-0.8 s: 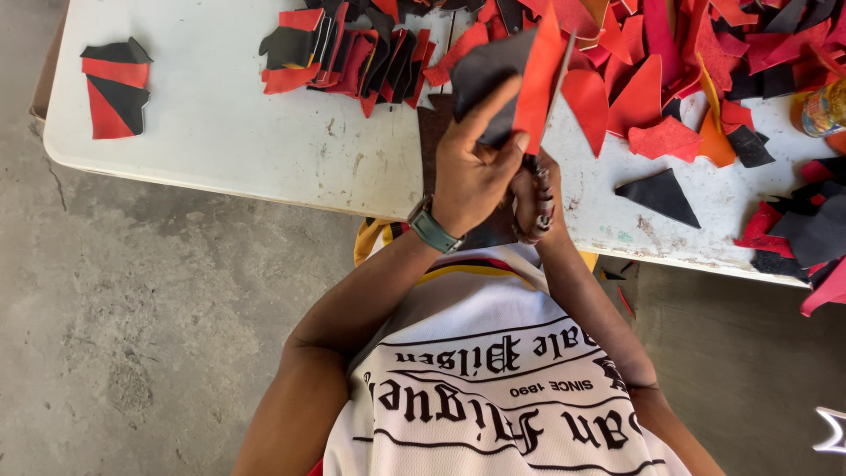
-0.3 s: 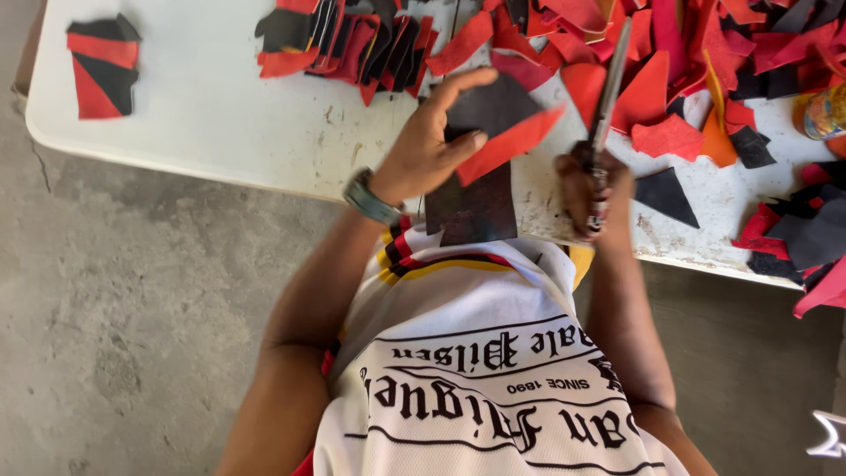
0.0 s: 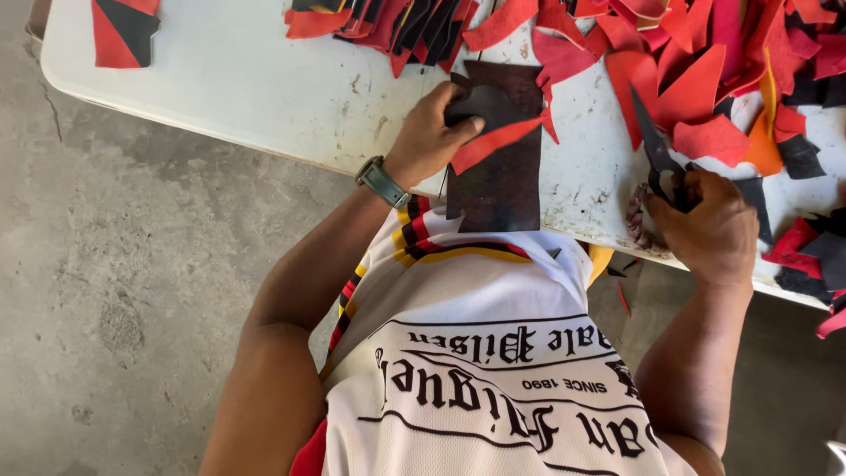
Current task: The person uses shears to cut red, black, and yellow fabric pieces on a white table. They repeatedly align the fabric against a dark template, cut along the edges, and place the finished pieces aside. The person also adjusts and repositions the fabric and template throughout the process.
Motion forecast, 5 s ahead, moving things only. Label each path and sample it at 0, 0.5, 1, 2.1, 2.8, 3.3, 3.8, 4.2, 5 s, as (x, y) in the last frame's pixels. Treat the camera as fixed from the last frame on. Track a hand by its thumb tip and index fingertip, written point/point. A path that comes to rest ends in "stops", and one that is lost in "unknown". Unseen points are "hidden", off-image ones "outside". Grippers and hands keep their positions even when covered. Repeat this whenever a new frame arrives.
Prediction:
black fabric piece with pointed red strip: (489, 124) (474, 140) (479, 160) (467, 144) (543, 11) hidden hidden hidden hidden
small thin red fabric scrap: hidden hidden hidden (563, 211) (640, 147) stops
left hand: (477, 121)/(466, 103) (443, 137)/(435, 142) (447, 160)/(434, 172) (397, 113)/(396, 122) (499, 32)/(478, 21) outside outside outside outside
right hand: (655, 195)/(683, 192) (549, 221)/(574, 186) (533, 224)/(554, 189) (586, 218)/(594, 217) (689, 265)/(753, 271) (739, 325)/outside (602, 224)/(630, 189) (631, 222)/(650, 188) outside

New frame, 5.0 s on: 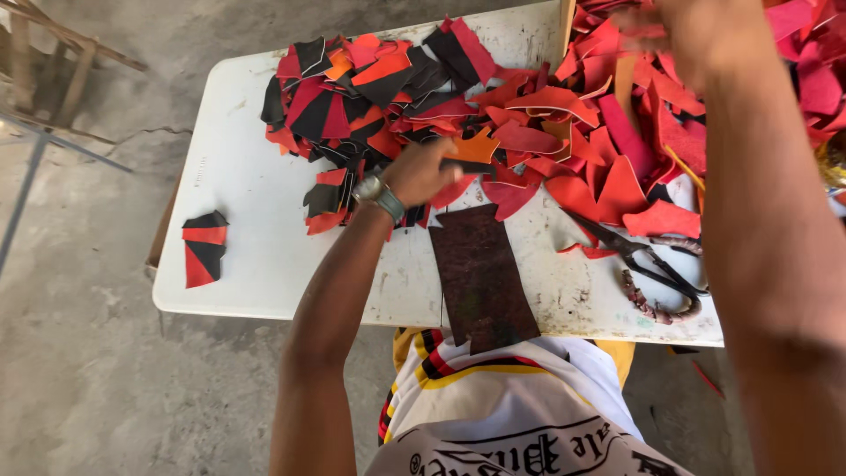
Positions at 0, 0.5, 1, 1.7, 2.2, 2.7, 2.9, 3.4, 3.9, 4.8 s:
metal shears with wrapped handles: (631, 251) (631, 251) (631, 251) (669, 254) (675, 274) (594, 298) (591, 295) (590, 284) (592, 285) (586, 289)
black fabric piece with pointed red strip: hidden hidden hidden (504, 267) (490, 267) (507, 214) (508, 212) (512, 217) (520, 211) (523, 203)
orange and black fabric piece: (472, 151) (471, 154) hidden hidden hidden (456, 177) stops
left hand: (457, 157)/(452, 144) (443, 177)/(434, 169) (510, 141)/(503, 108) (486, 259)/(478, 241) (474, 258)/(467, 252) (481, 216)/(498, 195) (486, 205)/(507, 172) (488, 198)/(487, 134) (509, 227)/(521, 192) (503, 212)/(519, 187)

